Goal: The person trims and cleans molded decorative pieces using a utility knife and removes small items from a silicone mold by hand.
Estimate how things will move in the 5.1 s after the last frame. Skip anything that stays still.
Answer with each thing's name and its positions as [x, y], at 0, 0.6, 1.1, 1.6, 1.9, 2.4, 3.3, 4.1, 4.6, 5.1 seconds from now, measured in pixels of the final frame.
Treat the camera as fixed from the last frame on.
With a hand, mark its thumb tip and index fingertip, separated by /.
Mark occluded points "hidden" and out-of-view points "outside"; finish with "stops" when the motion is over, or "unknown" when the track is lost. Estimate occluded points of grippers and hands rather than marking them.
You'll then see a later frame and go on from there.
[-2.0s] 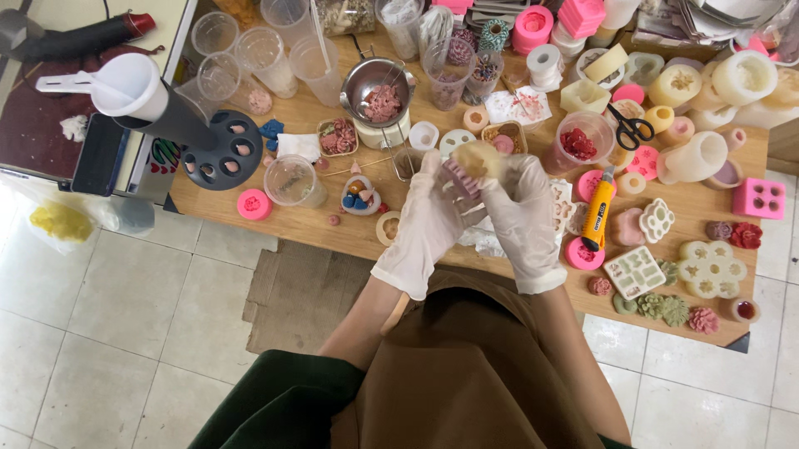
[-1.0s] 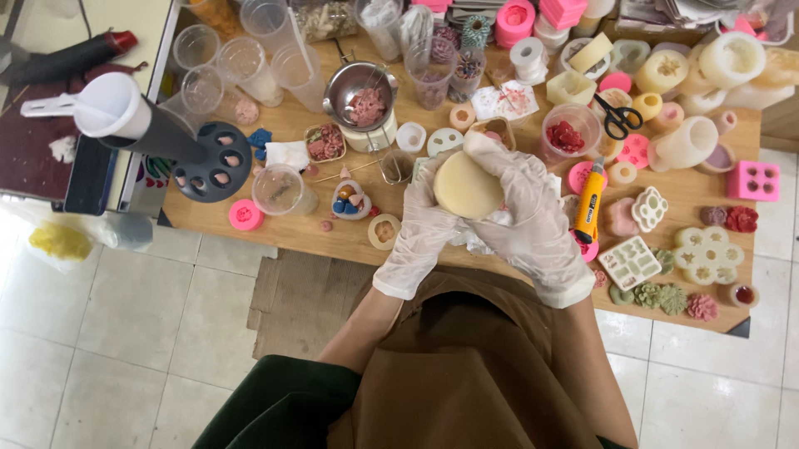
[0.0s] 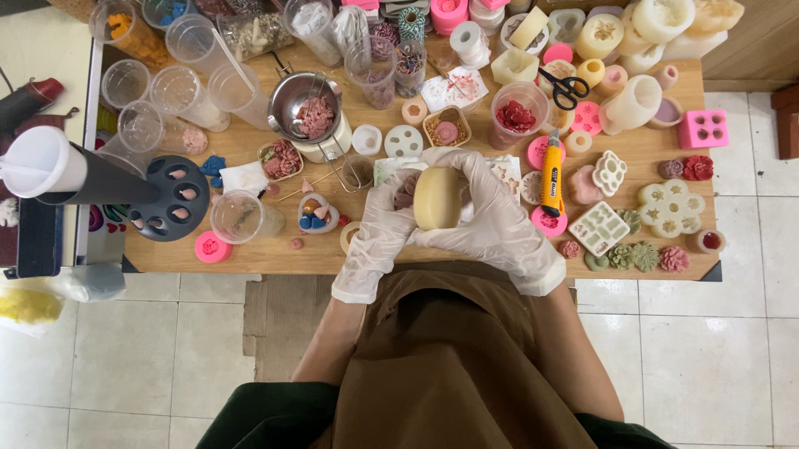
round cream silicone mold: [438, 198] [439, 199] [589, 172] [588, 188] [591, 195] stops
purple molded daisy: [407, 191] [402, 196] [391, 190] [364, 193] [382, 205] [332, 189] [360, 79] [359, 70] [354, 74] [362, 79]
yellow utility knife: [551, 176] [551, 176] [551, 176] [551, 176] [547, 172] [557, 178] [359, 40] [359, 39] [367, 49] [376, 56]
left hand: [434, 207]/[431, 183] [430, 209]/[429, 187] [367, 174]/[400, 166] [342, 183]/[377, 169] [370, 189]/[376, 183] [292, 186]/[324, 162] [334, 71]/[349, 61] [338, 65]/[344, 55] [340, 68]/[345, 58] [346, 74]/[349, 66]
right hand: [421, 240]/[438, 171] [409, 233]/[445, 165] [578, 161]/[589, 148] [581, 184]/[602, 162] [534, 193]/[554, 174] [587, 196]/[578, 182] [402, 108]/[393, 63] [392, 98]/[384, 67] [392, 103]/[388, 73] [397, 106]/[395, 79]

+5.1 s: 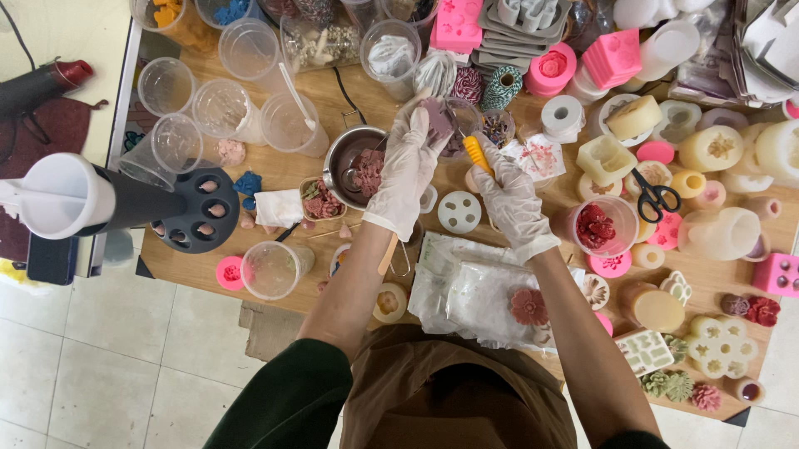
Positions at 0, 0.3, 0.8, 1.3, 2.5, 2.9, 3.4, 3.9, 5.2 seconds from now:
purple molded daisy: [436, 120] [434, 121] [433, 122] [436, 129] [434, 125] [431, 128] [434, 129] [420, 119] [408, 127]
left hand: [418, 112]/[423, 94] [419, 112]/[424, 93] [413, 109]/[425, 99] [414, 108]/[430, 106] [402, 91]/[447, 106] [403, 88]/[455, 114] [406, 87]/[443, 121] [397, 87]/[432, 100] [393, 94]/[420, 112]

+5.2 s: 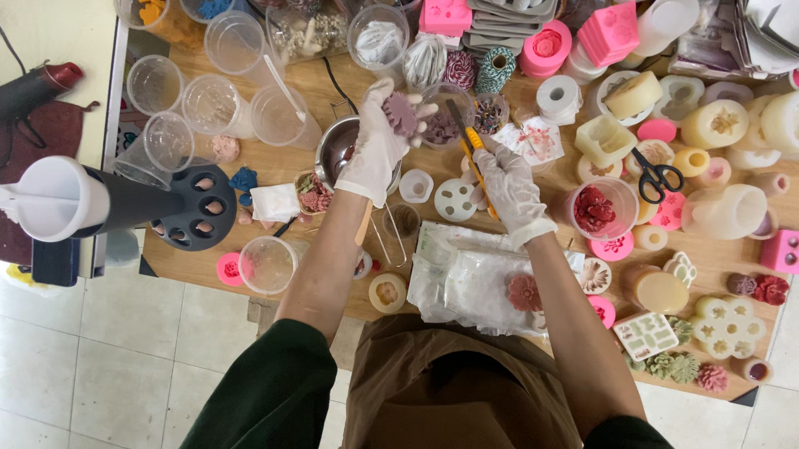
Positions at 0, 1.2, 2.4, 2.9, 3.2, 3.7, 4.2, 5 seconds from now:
purple molded daisy: [401, 114] [420, 119] [422, 123] [420, 117] [420, 118] [420, 117] [420, 107] [421, 90]
yellow utility knife: [474, 155] [465, 151] [468, 149] [466, 148] [464, 148] [466, 148] [475, 145] [518, 166]
left hand: [384, 79]/[413, 97] [408, 76]/[427, 83] [410, 75]/[427, 75] [404, 67]/[432, 80] [405, 68]/[435, 84] [405, 71]/[425, 75] [452, 92]/[434, 80] [392, 39]/[446, 59]
right hand: [481, 150]/[478, 134] [461, 165]/[469, 130] [466, 168]/[472, 121] [463, 166]/[468, 123] [461, 165]/[469, 122] [463, 164]/[471, 120] [471, 159]/[484, 121] [528, 165]/[515, 156]

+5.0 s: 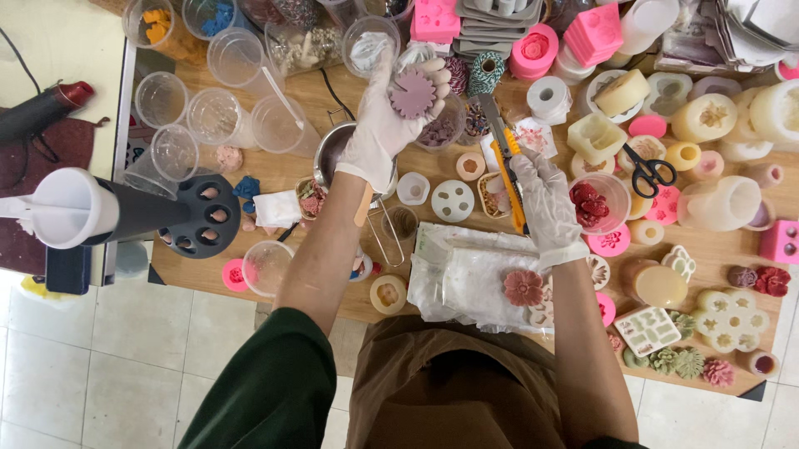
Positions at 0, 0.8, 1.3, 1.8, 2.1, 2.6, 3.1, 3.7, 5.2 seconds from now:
purple molded daisy: [412, 94] [414, 102] [438, 171] [460, 284] [477, 287] [481, 304] stops
yellow utility knife: [508, 162] [538, 191] [595, 234] [624, 304] [605, 288] [613, 300] [616, 299] [607, 281] [591, 283]
pink molded flower: [523, 287] [523, 287] [523, 287] [523, 287] [523, 287] [514, 261] [511, 282] [508, 279] [518, 291]
left hand: [384, 48]/[436, 65] [392, 62]/[433, 67] [419, 133]/[440, 142] [447, 257]/[465, 249] [479, 268]/[481, 253] [511, 277]/[512, 263] [521, 289]/[519, 248] [502, 301]/[510, 243] [538, 274]/[559, 249]
right hand: [517, 160]/[505, 154] [536, 181]/[528, 186] [592, 223]/[584, 194] [598, 312]/[614, 282] [589, 289]/[607, 264] [590, 305]/[607, 279] [590, 302]/[607, 276] [569, 284]/[620, 266] [749, 242]/[749, 230]

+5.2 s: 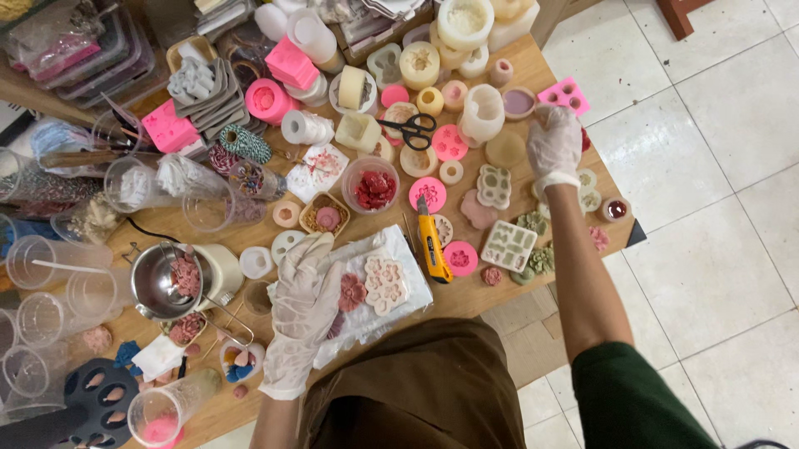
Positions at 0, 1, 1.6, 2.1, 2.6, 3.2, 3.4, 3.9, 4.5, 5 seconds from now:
round peach silicone mold: [518, 102] [530, 77] [341, 280] [323, 334] [338, 317] [326, 305] [315, 305] [288, 337] [313, 332] [289, 332]
round purple molded piece: [518, 102] [530, 77] [341, 280] [322, 334] [337, 318] [324, 310] [314, 311] [315, 324] [316, 341] [296, 348]
left hand: [337, 268]/[327, 241] [341, 245]/[333, 220] [313, 297]/[304, 273] [287, 335]/[282, 314] [313, 325]/[294, 291] [288, 292]/[286, 274] [284, 285]/[306, 267] [257, 350]/[281, 315] [294, 327]/[318, 301] [262, 343]/[287, 307]
right hand: [536, 127]/[533, 119] [516, 91]/[534, 65] [322, 307]/[333, 251] [326, 308]/[322, 298] [339, 287]/[329, 291] [336, 283]/[324, 280] [310, 311]/[310, 300] [276, 367]/[285, 334] [292, 336]/[315, 331] [293, 372]/[303, 337]

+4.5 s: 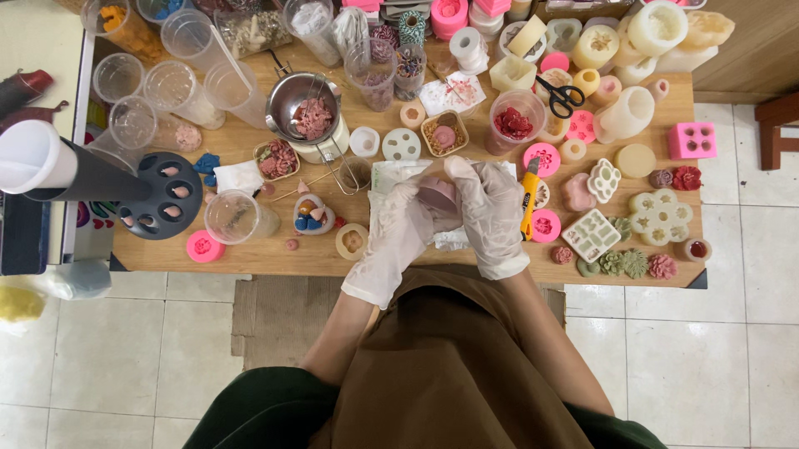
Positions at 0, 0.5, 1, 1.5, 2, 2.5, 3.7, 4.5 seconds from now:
yellow utility knife: [529, 200] [529, 200] [529, 200] [529, 200] [529, 200] [529, 200] [466, 91] [404, 60]
round peach silicone mold: [438, 190] [426, 174] [430, 173] [428, 176] [462, 173] [572, 181] hidden [537, 147]
round purple molded piece: [436, 198] [422, 192] [434, 197] [440, 204] [457, 203] [398, 205] [360, 91] [367, 74]
left hand: [417, 181]/[441, 175] [397, 172]/[425, 161] [421, 179]/[438, 166] [432, 180]/[441, 171] [441, 196]/[456, 157] [393, 179]/[407, 176] [342, 69]/[364, 69] [339, 62]/[365, 62]
right hand: [450, 166]/[453, 182] [430, 196]/[442, 181] [454, 179]/[452, 169] [459, 185]/[453, 164] [483, 169]/[491, 150] [595, 169]/[598, 167] [474, 103]/[468, 98] [406, 78]/[409, 59]

